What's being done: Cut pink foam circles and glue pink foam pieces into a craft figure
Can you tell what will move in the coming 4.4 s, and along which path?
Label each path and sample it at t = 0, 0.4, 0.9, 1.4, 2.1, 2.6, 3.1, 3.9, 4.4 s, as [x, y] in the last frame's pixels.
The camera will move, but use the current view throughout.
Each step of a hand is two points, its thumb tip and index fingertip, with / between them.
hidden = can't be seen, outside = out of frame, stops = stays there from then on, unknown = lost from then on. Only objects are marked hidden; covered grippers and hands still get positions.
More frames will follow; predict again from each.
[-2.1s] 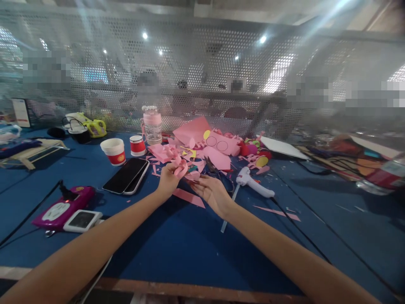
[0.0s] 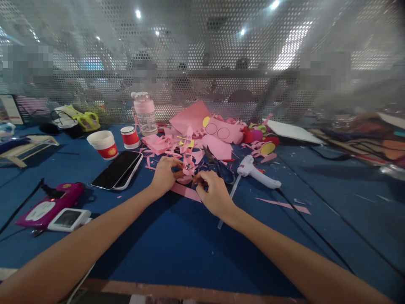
pink foam craft figure: [188, 165] [188, 164] [182, 161] [183, 162] [178, 159] [180, 160] [180, 160] [184, 164] [186, 163]
left hand: [182, 171]/[183, 171] [184, 171]/[184, 172] [188, 169]/[188, 170] [186, 170]/[188, 169] [181, 160]/[180, 159] [182, 162]/[180, 161] [181, 162]/[179, 163] [181, 170]/[182, 172] [184, 168]/[182, 170]
right hand: [202, 186]/[194, 186] [207, 173]/[205, 166] [193, 161]/[192, 150] [193, 168]/[193, 153] [196, 165]/[195, 159] [192, 170]/[192, 167] [191, 170]/[192, 167] [208, 158]/[209, 156] [200, 165]/[199, 153]

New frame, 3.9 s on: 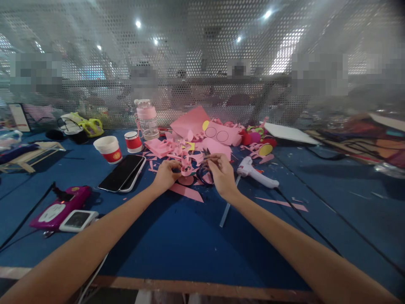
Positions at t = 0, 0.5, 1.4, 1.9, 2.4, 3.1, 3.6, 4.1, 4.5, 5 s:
left hand: [183, 172]/[184, 174] [186, 170]/[183, 172] [187, 173]/[187, 177] [191, 173]/[188, 176] stops
right hand: [209, 160]/[209, 158] [201, 166]/[200, 155] [200, 179]/[201, 168] [193, 187]/[197, 175] [194, 187]/[198, 171] [194, 187]/[198, 174] [197, 185]/[197, 173] [194, 188]/[198, 174] stops

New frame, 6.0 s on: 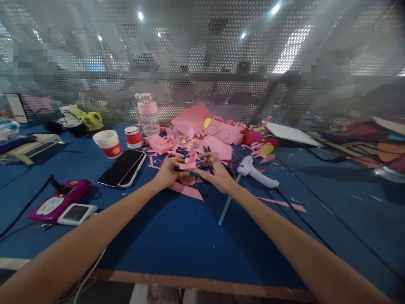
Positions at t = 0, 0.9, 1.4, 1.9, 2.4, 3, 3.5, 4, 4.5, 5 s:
pink foam craft figure: [190, 163] [188, 166] [188, 166] [187, 167] [188, 166] [187, 164] [180, 159] [188, 166] [188, 164] [172, 151]
left hand: [192, 174]/[191, 171] [190, 174]/[190, 170] [192, 174]/[190, 172] [193, 173]/[192, 171] [190, 173]/[189, 171] [190, 171]/[188, 169] [187, 164]/[187, 162] [190, 171]/[190, 169] [190, 172]/[190, 169] [178, 152]/[179, 151]
right hand: [198, 172]/[202, 157] [196, 176]/[190, 153] [199, 176]/[190, 153] [196, 176]/[187, 154] [199, 173]/[192, 150] [225, 158]/[223, 140] [225, 156]/[221, 148] [224, 155]/[213, 150] [222, 155]/[214, 150] [216, 158]/[212, 152]

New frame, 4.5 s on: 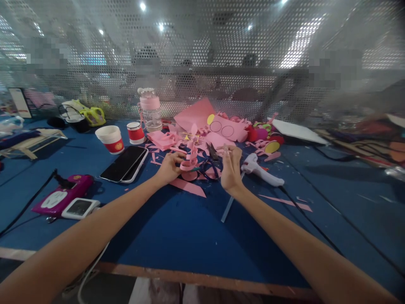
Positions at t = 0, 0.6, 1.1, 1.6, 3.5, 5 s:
pink foam craft figure: [190, 161] [175, 148] [174, 147] [174, 147] [175, 149] [185, 158]
left hand: [193, 169]/[193, 166] [181, 148]/[182, 148] [181, 148]/[184, 154] [181, 148]/[186, 152] [188, 154]/[184, 152] [193, 162]/[189, 160]
right hand: [227, 152]/[218, 147] [221, 155]/[216, 149] [199, 172]/[190, 155] [200, 172]/[190, 155] [219, 153]/[203, 156] [220, 152]/[203, 159]

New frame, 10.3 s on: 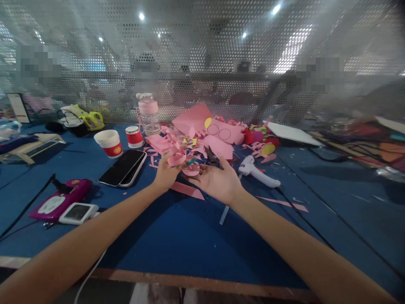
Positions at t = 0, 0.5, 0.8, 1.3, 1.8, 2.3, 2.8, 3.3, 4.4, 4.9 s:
pink foam craft figure: [178, 158] [185, 160] [189, 157] [182, 156] [167, 146] [162, 146] [163, 146] [163, 148] [163, 148] hidden
right hand: [217, 153]/[201, 160] [217, 153]/[204, 163] [215, 154]/[203, 163] [215, 154]/[199, 162] [222, 150]/[193, 152] [220, 148]/[188, 149] [222, 148]/[190, 149] [225, 147]/[192, 145] [226, 146]/[199, 142] [227, 145]/[201, 140]

